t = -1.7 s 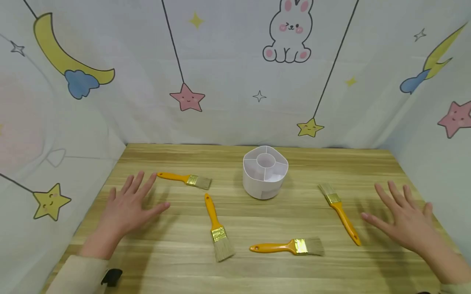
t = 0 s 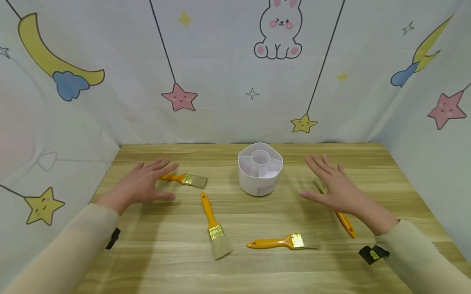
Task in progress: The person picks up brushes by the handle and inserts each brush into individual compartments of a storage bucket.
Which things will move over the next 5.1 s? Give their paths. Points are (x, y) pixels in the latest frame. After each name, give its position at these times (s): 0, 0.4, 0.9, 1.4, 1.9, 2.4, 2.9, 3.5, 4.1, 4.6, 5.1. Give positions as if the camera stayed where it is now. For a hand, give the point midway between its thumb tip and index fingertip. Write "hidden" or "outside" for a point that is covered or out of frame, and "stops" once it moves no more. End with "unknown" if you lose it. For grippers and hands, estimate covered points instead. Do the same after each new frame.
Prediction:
narrow orange-handled paintbrush: (180, 178) (180, 178) (180, 178) (181, 180) (180, 182) (180, 183) (180, 184) (181, 177) (193, 165) (209, 155) (228, 144)
left hand: (175, 180) (178, 179) (181, 179) (181, 181) (180, 181) (178, 181) (179, 181) (179, 175) (192, 164) (207, 155) (225, 145)
right hand: (298, 174) (287, 170) unknown

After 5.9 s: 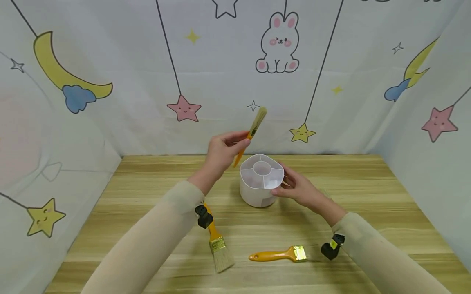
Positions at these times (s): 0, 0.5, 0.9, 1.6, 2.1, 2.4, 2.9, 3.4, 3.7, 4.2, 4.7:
narrow orange-handled paintbrush: (249, 137) (257, 135) (258, 143) (257, 150) (259, 152) (260, 153) (261, 154) (260, 155) (258, 155) (254, 157) (254, 159)
left hand: (246, 137) (253, 135) (254, 142) (254, 149) (256, 152) (257, 153) (257, 155) (255, 159) (254, 159) (250, 156) (235, 164)

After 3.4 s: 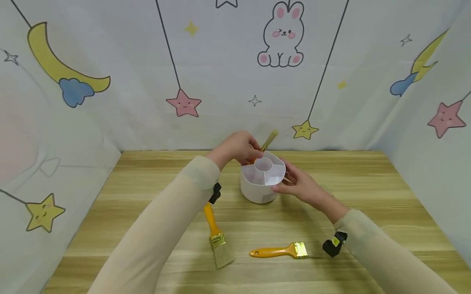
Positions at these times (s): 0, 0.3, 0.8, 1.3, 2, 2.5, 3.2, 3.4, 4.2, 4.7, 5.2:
wide orange-handled paintbrush: (216, 232) (216, 232) (216, 232) (216, 232) (216, 232) (216, 232) (216, 231) (215, 232) (217, 224) (218, 216) (218, 216)
left hand: (257, 155) (256, 156) (251, 152) (236, 160) (219, 193) (216, 211) (217, 225) (216, 227) (215, 221) (218, 216) (217, 214)

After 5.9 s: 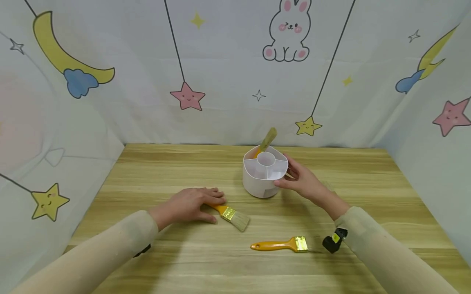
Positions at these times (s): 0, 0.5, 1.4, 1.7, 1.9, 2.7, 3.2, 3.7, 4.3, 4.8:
wide orange-handled paintbrush: (222, 209) (221, 210) (223, 213) (222, 213) (223, 211) (226, 196) (234, 178) (251, 155) (274, 136) (281, 132)
left hand: (218, 209) (218, 210) (221, 212) (220, 212) (221, 211) (222, 196) (228, 180) (247, 159) (270, 139) (277, 133)

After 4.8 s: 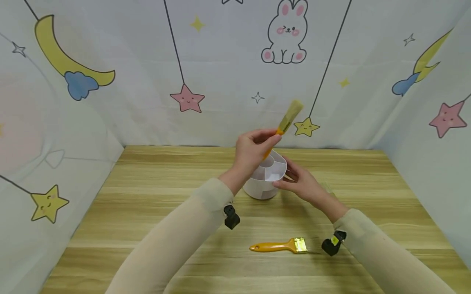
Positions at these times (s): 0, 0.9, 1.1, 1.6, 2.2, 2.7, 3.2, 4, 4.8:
wide orange-handled paintbrush: (279, 133) (274, 144) (274, 146) (277, 151) (277, 154) (275, 154) (271, 160) (268, 161) (268, 161)
left hand: (275, 135) (271, 146) (271, 150) (272, 155) (272, 156) (270, 160) (265, 160) (252, 147) (236, 157)

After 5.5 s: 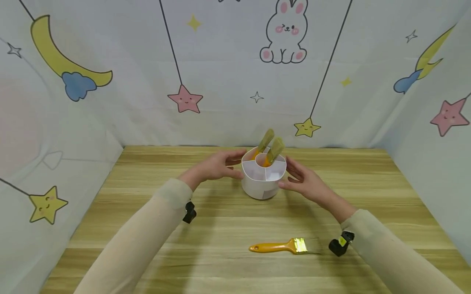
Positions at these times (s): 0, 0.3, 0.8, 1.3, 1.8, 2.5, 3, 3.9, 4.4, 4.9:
orange-handled paintbrush: (287, 246) (287, 246) (287, 246) (287, 246) (287, 246) (287, 246) (288, 245) (293, 234) (295, 228) (293, 230)
left hand: (242, 163) (244, 163) (245, 165) (245, 168) (247, 170) (248, 171) (248, 171) (248, 172) (246, 173) (238, 164)
right hand: (279, 169) (281, 173) (284, 177) (285, 178) (284, 187) (280, 216) (274, 233) (282, 220) (285, 215) (284, 234)

